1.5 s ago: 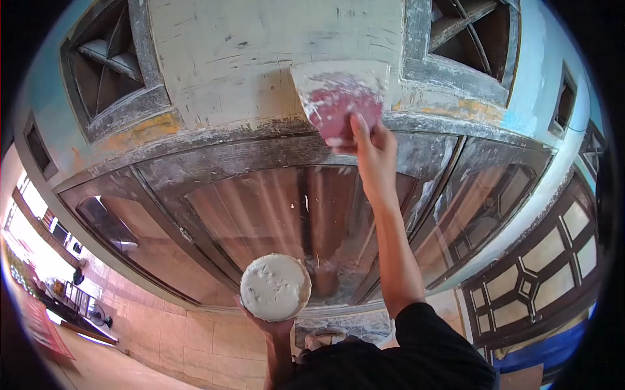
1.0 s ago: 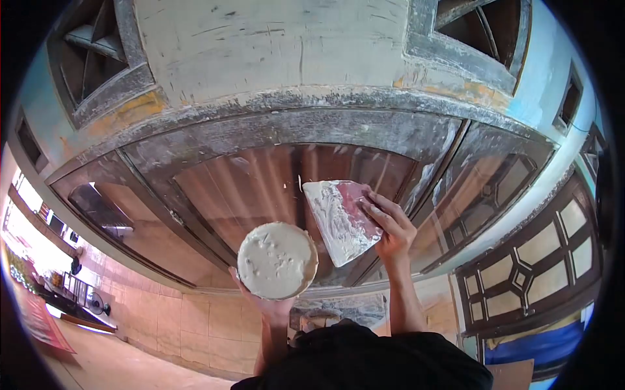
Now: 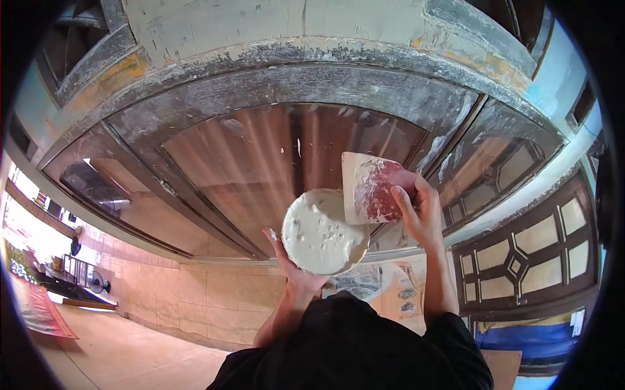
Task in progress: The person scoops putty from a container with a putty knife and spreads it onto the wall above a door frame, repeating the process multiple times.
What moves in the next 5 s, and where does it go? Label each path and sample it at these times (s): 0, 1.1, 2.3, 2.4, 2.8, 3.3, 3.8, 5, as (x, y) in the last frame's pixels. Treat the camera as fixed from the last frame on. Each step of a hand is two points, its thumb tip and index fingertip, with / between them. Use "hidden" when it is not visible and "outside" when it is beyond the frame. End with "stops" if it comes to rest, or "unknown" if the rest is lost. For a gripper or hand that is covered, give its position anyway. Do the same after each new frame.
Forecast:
red plastic putty knife: (373, 187) (345, 197) (333, 214) (332, 198) (315, 226) (328, 195) (339, 207) (340, 200)
round container of putty: (325, 232) (324, 233) (316, 235) (321, 236) (313, 237) (310, 236) (303, 234) (308, 231)
left hand: (266, 234)/(310, 210) (275, 229)/(314, 208) (271, 230)/(307, 209) (274, 229)/(310, 209) (268, 230)/(304, 211) (263, 233)/(296, 213) (260, 233)/(289, 213) (265, 230)/(297, 210)
right hand: (394, 187)/(395, 186) (355, 199)/(360, 194) (346, 214)/(355, 208) (347, 206)/(358, 202) (336, 224)/(344, 215) (344, 200)/(351, 197) (353, 208)/(361, 203) (351, 200)/(359, 197)

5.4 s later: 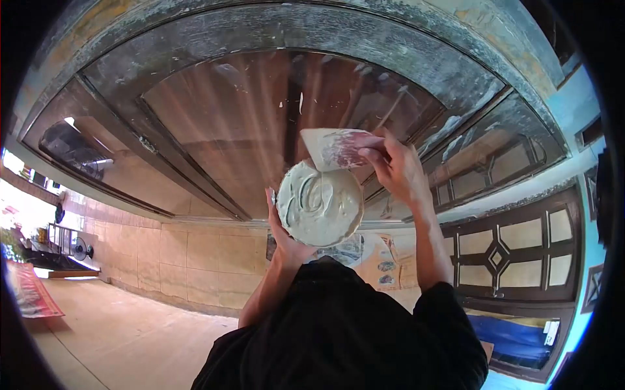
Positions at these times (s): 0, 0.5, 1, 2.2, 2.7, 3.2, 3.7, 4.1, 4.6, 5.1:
red plastic putty knife: (340, 148) (333, 178) (331, 191) (339, 195) (354, 183) (352, 183) (361, 182) (373, 191) (397, 192) (356, 205)
round container of putty: (320, 203) (317, 198) (307, 199) (312, 196) (309, 191) (304, 194) (301, 200) (300, 198) (307, 200) (312, 201)
left hand: (267, 192)/(306, 174) (268, 191)/(308, 172) (262, 192)/(299, 173) (266, 187)/(304, 169) (261, 187)/(298, 168) (254, 189)/(291, 169) (253, 194)/(290, 175) (252, 192)/(288, 174) (258, 192)/(297, 175) (260, 192)/(299, 174)
right hand: (366, 149)/(370, 136) (355, 179)/(361, 177) (346, 193)/(350, 186) (351, 183)/(348, 182) (375, 200)/(374, 197) (373, 199)/(369, 197) (383, 195)/(371, 197) (397, 201)/(387, 211) (419, 206)/(405, 219) (383, 217)/(371, 206)

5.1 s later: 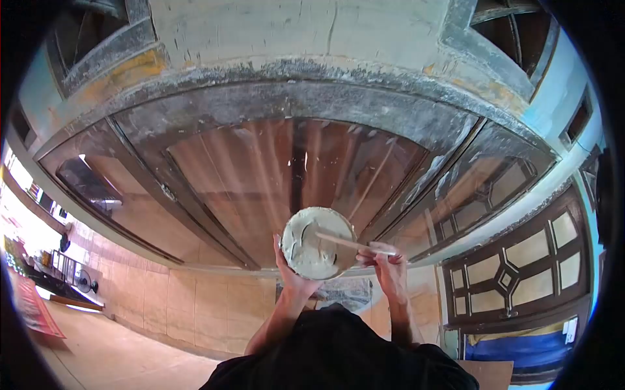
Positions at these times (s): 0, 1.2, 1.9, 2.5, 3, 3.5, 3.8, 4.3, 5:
red plastic putty knife: (356, 245) (337, 199) (325, 220) (313, 210) (308, 213) (311, 216) (320, 210) (323, 212) (302, 120)
round container of putty: (318, 244) hidden (287, 241) (281, 244) (283, 244) (288, 242) (290, 241) (294, 238) (274, 248)
right hand: (380, 252)/(369, 244) (359, 218)/(363, 210) (345, 228)/(341, 227) (336, 220)/(329, 218) (331, 221)/(327, 220) (334, 222)/(331, 223) (342, 222)/(338, 223) (346, 221)/(342, 221) (316, 146)/(305, 141)

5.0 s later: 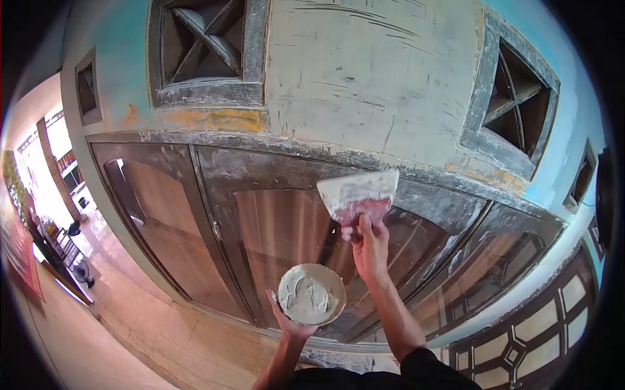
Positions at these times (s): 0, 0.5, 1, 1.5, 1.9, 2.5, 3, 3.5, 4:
red plastic putty knife: (358, 197) (330, 155) (323, 128) (324, 136) (331, 139) (367, 166) (334, 153) (318, 135) (311, 148)
round container of putty: (311, 294) (298, 297) (295, 297) (293, 298) (295, 299) (296, 298) (298, 300) (286, 301) hidden
left hand: (267, 293)/(299, 276) (254, 296)/(287, 279) (249, 297)/(283, 280) (249, 298)/(282, 282) (252, 297)/(285, 282) (253, 297)/(284, 281) (256, 298)/(288, 283) (244, 302)/(272, 285) unknown
right hand: (365, 217)/(358, 212) (334, 177)/(325, 175) (320, 148)/(314, 148) (321, 156)/(314, 161) (332, 160)/(325, 161) (377, 183)/(375, 189) (338, 176)/(328, 179) (314, 154)/(303, 155) (311, 166)/(302, 165)

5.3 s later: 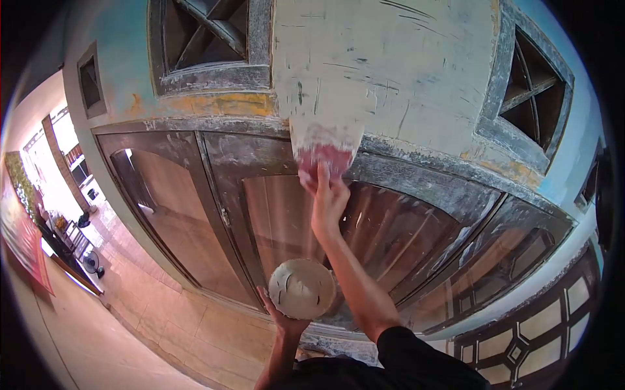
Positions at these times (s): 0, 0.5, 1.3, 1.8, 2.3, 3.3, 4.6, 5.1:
red plastic putty knife: (325, 148) (328, 157) (347, 161) (371, 139) (392, 127) (396, 171) (350, 246) (347, 196)
round container of putty: hidden (297, 288) (303, 291) (306, 289) (311, 288) (314, 287) (315, 281) (302, 287)
right hand: (324, 165)/(316, 163) (326, 171)/(316, 168) (348, 176)/(340, 172) (370, 162)/(360, 159) (392, 152)/(384, 150) (396, 191)/(388, 188) (374, 245)/(369, 232) (347, 217)/(350, 205)

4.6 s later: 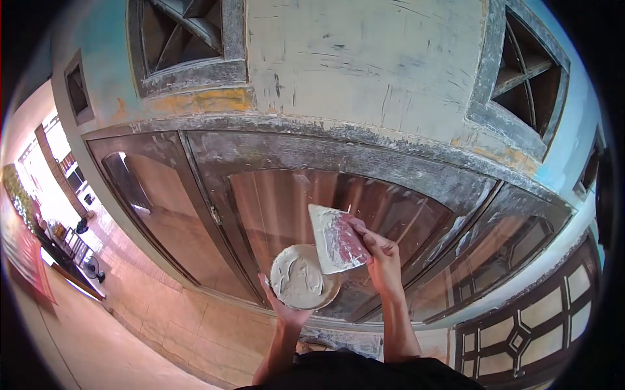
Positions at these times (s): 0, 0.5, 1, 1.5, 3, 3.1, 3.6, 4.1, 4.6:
red plastic putty knife: (338, 240) (331, 188) (289, 111) (298, 136) (306, 102) (306, 129) (308, 135) (319, 123) (314, 155)
round container of putty: (305, 277) (292, 283) (278, 288) (278, 288) (283, 286) stops
left hand: (261, 277)/(292, 259) (250, 285)/(280, 267) (235, 294)/(260, 273) (236, 292)/(263, 272) (242, 290)/(268, 272) (243, 292)/(268, 273) (242, 290)/(268, 272) (241, 289)/(269, 272) (244, 289)/(274, 270)
right hand: (363, 239)/(358, 225) (332, 210)/(335, 198) (286, 137)/(283, 135) (295, 159)/(293, 157) (307, 127)/(303, 131) (308, 148)/(303, 155) (310, 159)/(307, 165) (321, 145)/(317, 144) (322, 171)/(318, 175)

